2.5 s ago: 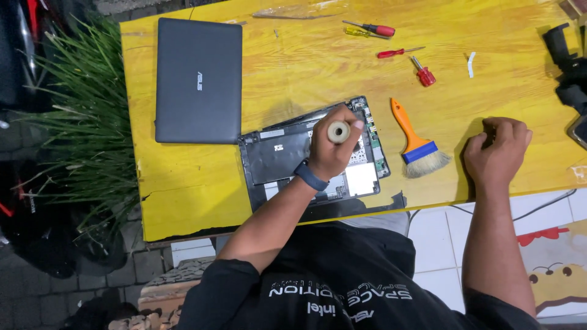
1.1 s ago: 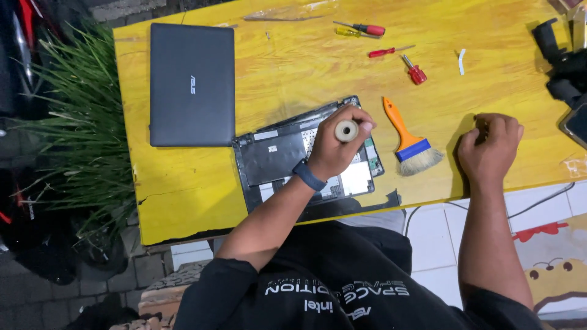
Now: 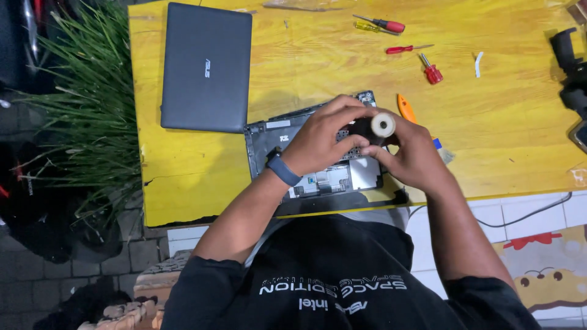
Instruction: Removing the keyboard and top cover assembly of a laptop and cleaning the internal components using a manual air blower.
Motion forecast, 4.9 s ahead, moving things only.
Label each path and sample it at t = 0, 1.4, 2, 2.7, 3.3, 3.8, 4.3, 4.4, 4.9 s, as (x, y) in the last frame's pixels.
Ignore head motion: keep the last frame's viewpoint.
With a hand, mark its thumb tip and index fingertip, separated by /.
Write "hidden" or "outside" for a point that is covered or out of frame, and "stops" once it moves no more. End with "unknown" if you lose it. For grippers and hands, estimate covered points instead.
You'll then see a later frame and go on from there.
black rubber air blower: (370, 130) (395, 123) (322, 132) (318, 152) (374, 147) (379, 154) (408, 162) (415, 166) (399, 146)
left hand: (366, 136)/(373, 112) (245, 155)/(245, 143) (250, 156)/(248, 146) (305, 200)/(304, 182) (314, 202)/(314, 190) (322, 204)/(329, 194) (324, 207)/(332, 199) (323, 205)/(330, 196) (321, 192)/(317, 179)
right hand: (364, 148)/(365, 117) (384, 106)/(388, 120) (307, 125)/(309, 128) (299, 143)/(303, 154) (358, 132)/(359, 147) (365, 143)/(362, 151) (411, 144)/(404, 153) (417, 145)/(415, 159) (420, 130)/(400, 133)

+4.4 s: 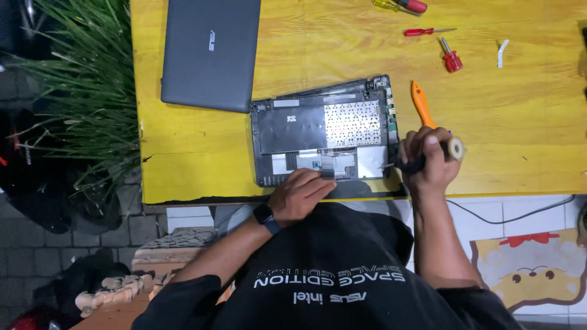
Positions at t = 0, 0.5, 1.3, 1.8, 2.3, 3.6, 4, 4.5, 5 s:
black rubber air blower: (426, 159) (412, 137) (370, 134) (334, 130) (291, 139) (300, 133) (303, 132) (305, 139) (307, 137)
left hand: (325, 193)/(334, 185) (324, 180)/(321, 166) (333, 182)/(334, 153) (335, 148)/(335, 108) (306, 142)/(300, 135) (297, 106)/(307, 125) (306, 111)/(315, 132) (319, 119)/(319, 145) (324, 118)/(321, 140)
right hand: (430, 137)/(426, 151) (436, 121)/(413, 123) (355, 143)/(363, 118) (332, 149)/(334, 102) (469, 119)/(468, 106) (485, 129)/(486, 120) stops

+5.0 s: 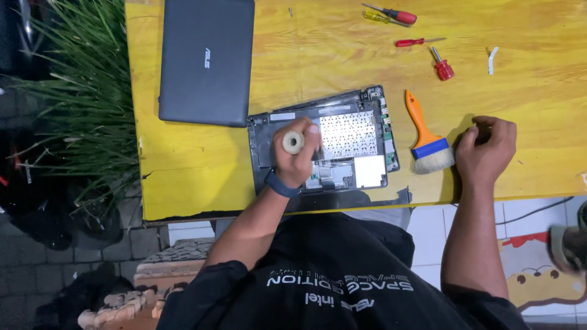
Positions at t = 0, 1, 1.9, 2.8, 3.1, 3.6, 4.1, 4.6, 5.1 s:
black rubber air blower: (300, 147) (320, 137) (361, 106) (386, 131) (378, 130) (373, 133) (371, 134) (366, 135) (360, 137)
left hand: (315, 128)/(314, 149) (329, 124)/(342, 118) (385, 93)/(364, 114) (323, 151)/(332, 120) (318, 162)/(311, 137) (315, 149)/(304, 126) (269, 155)/(245, 135) (272, 168)/(252, 147) (271, 166)/(254, 143)
right hand: (477, 132)/(478, 124) (477, 130)/(478, 122) (477, 130)/(478, 123) (380, 143)/(397, 107) (382, 134)/(385, 111) (375, 135)/(377, 113) (376, 134)/(377, 113) (372, 137)/(372, 115) (363, 141)/(364, 118)

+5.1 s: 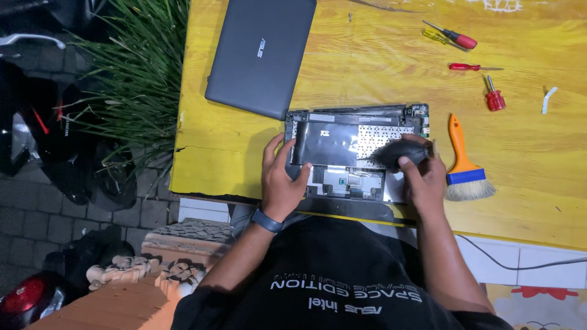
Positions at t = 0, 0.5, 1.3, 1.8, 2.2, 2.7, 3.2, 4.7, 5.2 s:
black rubber air blower: (401, 154) (389, 121) (306, 94) (311, 97) (354, 111) (346, 139) (340, 121) (348, 73) (358, 78)
left hand: (307, 165)/(294, 140) (312, 168)/(314, 152) (308, 170)/(317, 161) (312, 177)/(324, 169) (313, 152)/(312, 149) (320, 139)/(321, 141) (317, 141)/(310, 110) (323, 132)/(317, 122) (312, 140)/(319, 139)
right hand: (404, 158)/(408, 136) (408, 106)/(388, 98) (291, 69)/(298, 83) (296, 73)/(299, 89) (339, 120)/(348, 96) (320, 143)/(331, 135) (314, 115)/(325, 113) (336, 51)/(342, 61) (344, 58)/(351, 68)

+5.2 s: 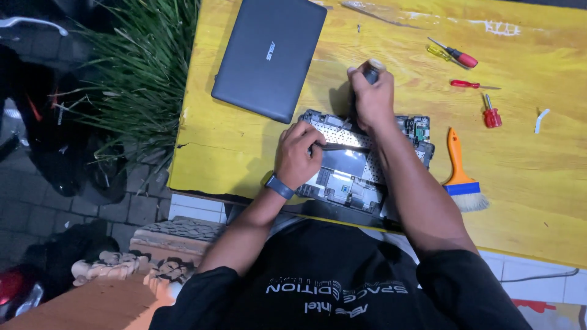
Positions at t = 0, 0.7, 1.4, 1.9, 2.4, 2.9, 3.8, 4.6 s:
black rubber air blower: (363, 88) (394, 111) (393, 128) (404, 132) (400, 128) (401, 137) (349, 111) (343, 95)
laptop keyboard top cover assembly: (360, 167) (362, 173) (361, 176) (360, 176) (360, 177) (361, 178) (357, 187) (357, 185)
left hand: (315, 145)/(322, 145) (334, 148)/(339, 148) (344, 158)/(346, 154) (347, 162)/(342, 156) (352, 155)/(356, 153) (346, 152)/(350, 162) (335, 167)/(345, 167) (335, 167)/(343, 163)
right hand: (351, 68)/(358, 78) (398, 84)/(399, 92) (384, 111)/(381, 119) (397, 113)/(398, 123) (393, 113)/(390, 115) (394, 121)/(392, 125) (332, 97)/(328, 95) (330, 78)/(335, 91)

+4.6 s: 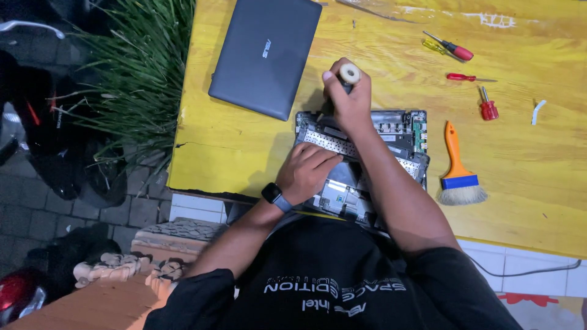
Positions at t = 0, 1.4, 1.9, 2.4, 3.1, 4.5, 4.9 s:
black rubber air blower: (338, 90) (318, 91) (338, 99) (316, 105) (314, 107) (342, 137) (365, 147)
left hand: (333, 162)/(341, 158) (296, 149)/(292, 144) (296, 146)/(290, 146) (311, 118)/(309, 83) (315, 118)/(310, 87) (292, 167)/(289, 155) (293, 164)/(293, 167)
right hand: (325, 73)/(330, 85) (310, 79)/(309, 73) (328, 103)/(333, 81) (307, 114)/(309, 88) (304, 114)/(305, 93) (334, 140)/(338, 121) (372, 132)/(359, 126)

